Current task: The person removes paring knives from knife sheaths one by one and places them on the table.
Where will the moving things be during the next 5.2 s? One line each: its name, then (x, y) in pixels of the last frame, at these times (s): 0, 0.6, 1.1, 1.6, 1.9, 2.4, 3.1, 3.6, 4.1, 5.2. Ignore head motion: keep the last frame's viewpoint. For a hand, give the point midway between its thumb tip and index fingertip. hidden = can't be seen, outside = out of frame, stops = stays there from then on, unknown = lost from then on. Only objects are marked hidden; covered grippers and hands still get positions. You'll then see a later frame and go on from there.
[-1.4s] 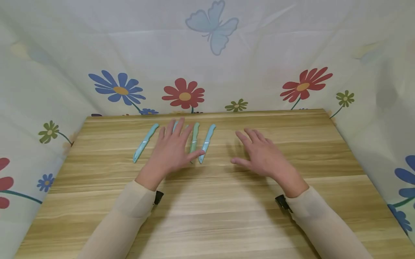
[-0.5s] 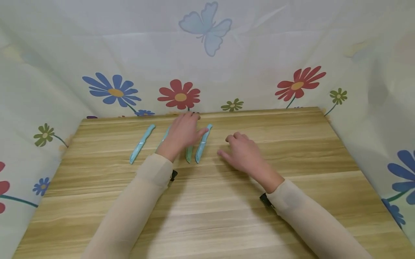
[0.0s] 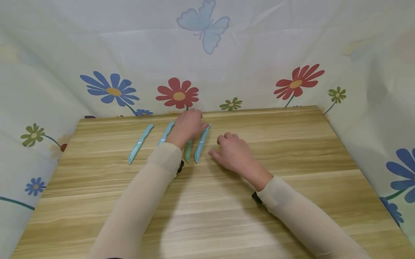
blue-handled paring knife: (202, 142) (202, 142) (204, 139) (206, 139) (206, 139) (207, 136) (210, 133) (210, 132) (209, 131) (209, 141)
blue knife sheath: (198, 153) (198, 153) (200, 149) (204, 149) (205, 149) (207, 146) (214, 143) (219, 140) (220, 135) (221, 140)
left hand: (201, 123) (203, 123) (204, 125) (202, 125) (201, 125) (201, 122) (199, 114) (192, 116) (186, 120) (185, 139)
right hand: (211, 148) (201, 150) (198, 153) (203, 156) (203, 156) (205, 153) (212, 149) (219, 145) (220, 139) (224, 141)

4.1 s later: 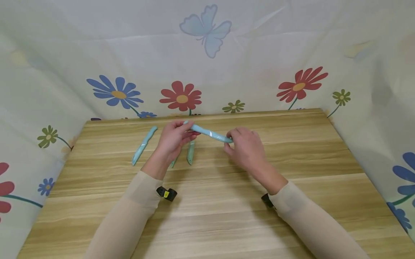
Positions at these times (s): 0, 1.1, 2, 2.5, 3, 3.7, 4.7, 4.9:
blue-handled paring knife: (211, 134) (211, 143) (212, 145) stops
left hand: (189, 123) (188, 142) (189, 142) (195, 140) (205, 145) (202, 146) stops
right hand: (222, 142) (226, 143) (228, 146) (228, 145) (227, 145) (227, 145) (214, 146) (214, 147)

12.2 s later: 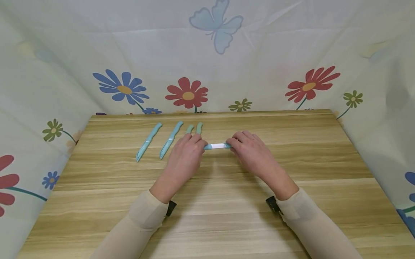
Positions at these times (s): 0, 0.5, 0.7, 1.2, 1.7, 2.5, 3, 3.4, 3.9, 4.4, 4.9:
blue-handled paring knife: (211, 146) (211, 146) (211, 146) (210, 146) (209, 146) (208, 145) (207, 143) (209, 144) (213, 145) (224, 146) (236, 147)
blue knife sheath: (234, 145) (234, 145) (234, 145) (234, 145) (235, 146) (236, 144) (239, 142) (248, 142) (259, 143) (269, 147) (274, 151)
left hand: (200, 147) (200, 148) (200, 148) (199, 147) (198, 147) (197, 145) (196, 144) (198, 145) (201, 147) (212, 149) (222, 151)
right hand: (225, 146) (225, 146) (224, 146) (225, 146) (226, 146) (228, 144) (231, 143) (240, 142) (252, 143) (262, 146) (267, 150)

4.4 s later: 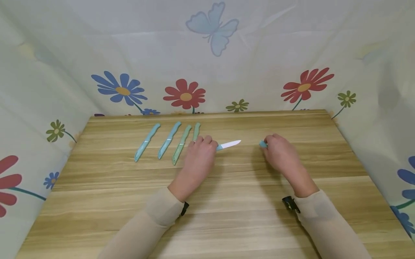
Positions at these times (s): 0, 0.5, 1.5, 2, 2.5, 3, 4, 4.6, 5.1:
blue-handled paring knife: (221, 146) (233, 146) (251, 149) (256, 150) (258, 151) stops
blue knife sheath: (265, 147) (271, 150) (271, 157) stops
left hand: (209, 149) (219, 150) (243, 154) (247, 151) (250, 152) (254, 156) (254, 154) (254, 153) (248, 149)
right hand: (258, 146) (263, 149) (264, 155) (265, 155) (264, 156) (264, 156) (264, 156) (265, 156) (261, 145)

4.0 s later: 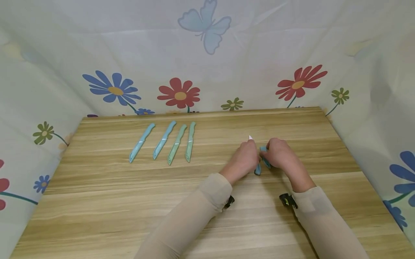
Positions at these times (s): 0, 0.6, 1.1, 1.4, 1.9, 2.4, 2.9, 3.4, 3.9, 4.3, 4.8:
left hand: (250, 152) (249, 151) (243, 147) (237, 144) (220, 143) (202, 135) (190, 125) (188, 123) stops
right hand: (260, 154) (260, 154) (257, 143) (252, 141) (241, 144) (226, 149) (213, 150) (206, 150) (202, 150) (198, 152) (195, 158)

